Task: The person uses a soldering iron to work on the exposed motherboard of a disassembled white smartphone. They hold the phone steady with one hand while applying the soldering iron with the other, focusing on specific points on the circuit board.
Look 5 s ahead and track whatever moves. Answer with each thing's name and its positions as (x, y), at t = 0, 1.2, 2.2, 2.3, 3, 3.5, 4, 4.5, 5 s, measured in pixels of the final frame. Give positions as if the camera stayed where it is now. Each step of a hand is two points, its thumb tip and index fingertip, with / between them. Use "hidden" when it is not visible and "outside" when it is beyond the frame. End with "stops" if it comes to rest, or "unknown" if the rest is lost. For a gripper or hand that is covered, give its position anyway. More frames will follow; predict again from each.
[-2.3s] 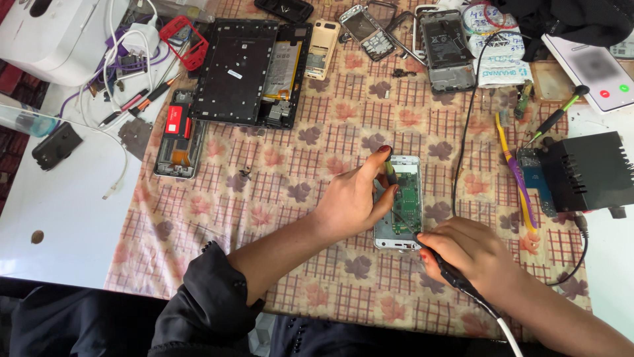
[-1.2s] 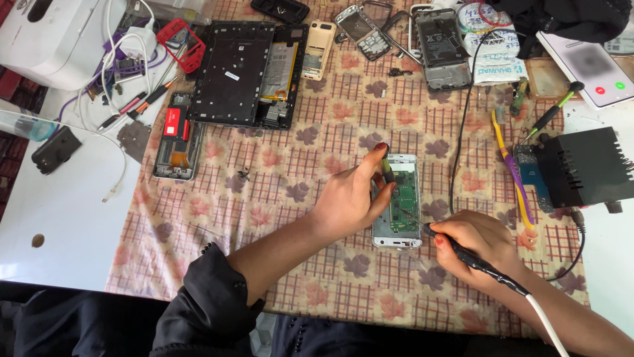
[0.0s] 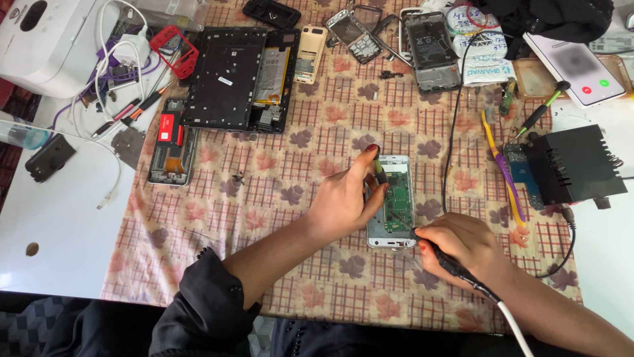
black soldering iron with white cord: (449, 264) (464, 248) (446, 270) (451, 264) (450, 264) (459, 259) (461, 253) (453, 263) (447, 273)
right hand: (421, 241)/(420, 230) (430, 232)/(433, 222) (421, 243)/(422, 237) (422, 240)/(424, 233) (421, 238)/(423, 231) (428, 236)/(430, 227) (430, 235)/(431, 227) (427, 240)/(427, 232) (421, 247)/(424, 238)

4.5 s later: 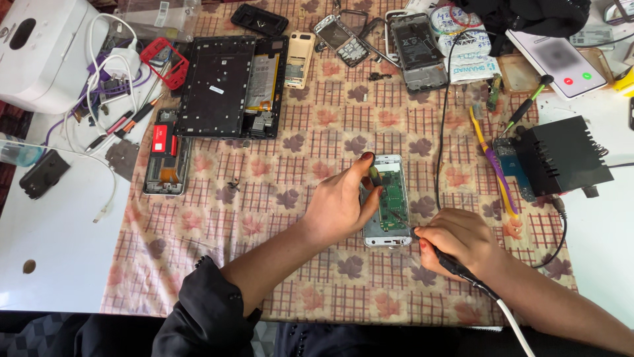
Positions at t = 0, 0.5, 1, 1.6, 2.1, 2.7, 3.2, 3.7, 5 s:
black soldering iron with white cord: (448, 262) (443, 272) (443, 270) (456, 250) (463, 239) (460, 244) (447, 265) (456, 249) (441, 267)
right hand: (422, 240)/(422, 232) (416, 247)/(418, 238) (420, 245)/(420, 237) (425, 234)/(425, 223) (430, 227)/(435, 224) (428, 229)/(434, 227) (422, 242)/(421, 234) (425, 231)/(429, 227) (415, 245)/(417, 237)

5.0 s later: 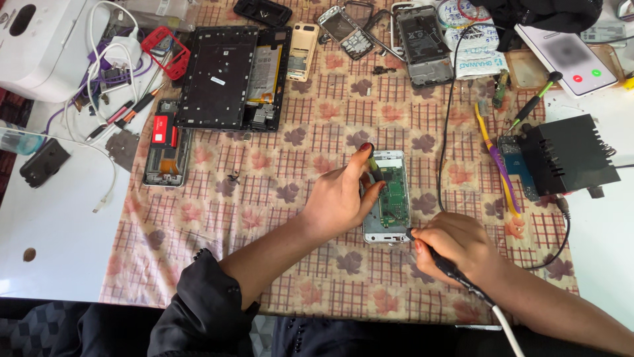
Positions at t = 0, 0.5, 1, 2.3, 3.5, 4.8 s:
black soldering iron with white cord: (443, 265) (458, 256) (462, 261) (470, 230) (455, 223) (454, 230)
right hand: (417, 242)/(419, 233) (428, 234)/(430, 229) (434, 240)/(433, 232) (438, 211)/(443, 198) (428, 209)/(430, 197) (427, 214)/(428, 204)

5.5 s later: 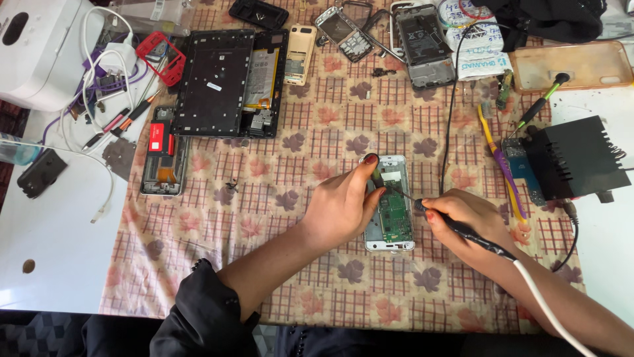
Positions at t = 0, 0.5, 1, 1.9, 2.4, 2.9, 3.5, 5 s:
black soldering iron with white cord: (459, 227) (453, 236) (453, 237) (432, 262) (445, 245) (436, 260) (443, 252) (452, 239)
right hand: (427, 217)/(428, 205) (423, 221)/(425, 210) (424, 221)/(429, 212) (414, 242)/(418, 228) (426, 224)/(425, 217) (415, 235)/(419, 224) (421, 224)/(422, 220) (425, 221)/(426, 213)

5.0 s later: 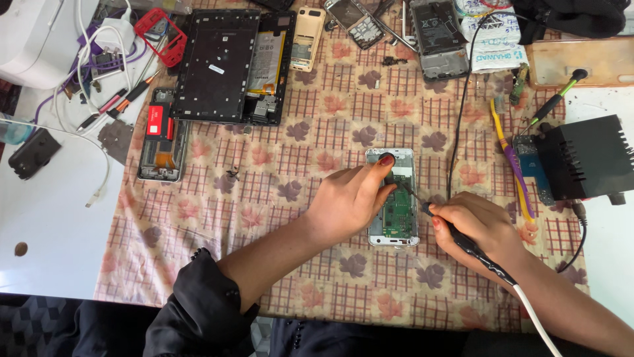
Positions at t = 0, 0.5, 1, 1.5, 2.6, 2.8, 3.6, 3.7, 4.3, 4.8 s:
black soldering iron with white cord: (461, 238) (456, 243) (472, 226) (467, 233) (470, 228) (470, 228) (492, 201) (490, 203) (484, 209) (444, 255)
right hand: (433, 219)/(435, 211) (435, 221)/(434, 216) (439, 211)/(443, 203) (437, 214)/(442, 206) (439, 210)/(441, 202) (440, 210)/(441, 203) (463, 190)/(458, 186) (462, 190)/(457, 186) (453, 198)/(451, 192) (416, 226)/(426, 222)

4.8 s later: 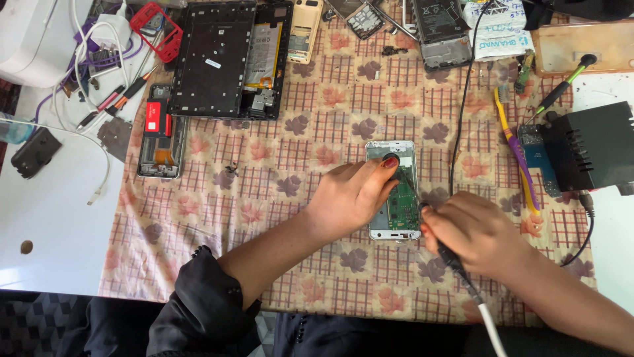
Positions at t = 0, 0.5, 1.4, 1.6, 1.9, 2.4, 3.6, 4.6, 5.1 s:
black soldering iron with white cord: (446, 251) (477, 221) (449, 253) (454, 255) (456, 249) (472, 231) stops
green and black screwdriver: (393, 170) (395, 169) (401, 173) (404, 176) (398, 171) (396, 170) (395, 170) (396, 170) (402, 176)
left hand: (394, 182)/(391, 162) (395, 183)/(392, 163) (392, 189)/(402, 170) (389, 194)/(406, 175) (395, 187)/(398, 166) (396, 185)/(394, 164) (394, 185)/(393, 160) (395, 185)/(393, 164) (387, 190)/(403, 173)
right hand: (417, 222)/(428, 218) (443, 203)/(449, 197) (434, 230)/(435, 218) (432, 230)/(432, 216) (431, 223)/(434, 214) (441, 215)/(444, 205) stops

